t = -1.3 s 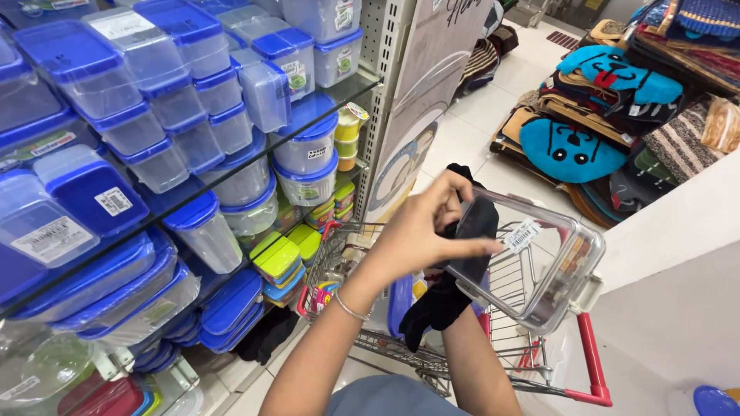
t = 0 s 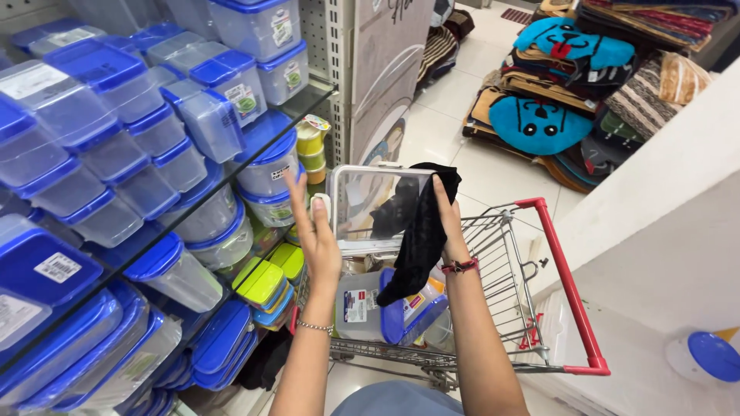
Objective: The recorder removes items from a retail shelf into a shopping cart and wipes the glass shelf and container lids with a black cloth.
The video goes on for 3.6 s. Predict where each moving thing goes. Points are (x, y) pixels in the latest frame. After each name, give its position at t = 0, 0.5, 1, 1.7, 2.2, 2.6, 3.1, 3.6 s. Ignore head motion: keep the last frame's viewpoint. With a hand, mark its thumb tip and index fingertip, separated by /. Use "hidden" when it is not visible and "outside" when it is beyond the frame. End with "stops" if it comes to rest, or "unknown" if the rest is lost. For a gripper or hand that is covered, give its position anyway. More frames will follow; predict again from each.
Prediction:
clear rectangular container with clip lid: (384, 210) (385, 204) (344, 206) (390, 177) (364, 231) (356, 198) outside outside
black cloth: (423, 235) (423, 229) (385, 212) (440, 245) (413, 294) (401, 293) (401, 293) hidden
left hand: (314, 199)/(280, 176) (368, 215)/(330, 171) (334, 203)/(314, 181) (342, 191)/(347, 186) (331, 241)/(339, 244) (309, 201)/(308, 197) outside outside
right hand: (437, 178)/(418, 185) (444, 173)/(425, 174) (378, 198)/(366, 158) (440, 180)/(421, 183) (408, 279)/(417, 259) (384, 236)/(398, 165) (149, 48)/outside outside

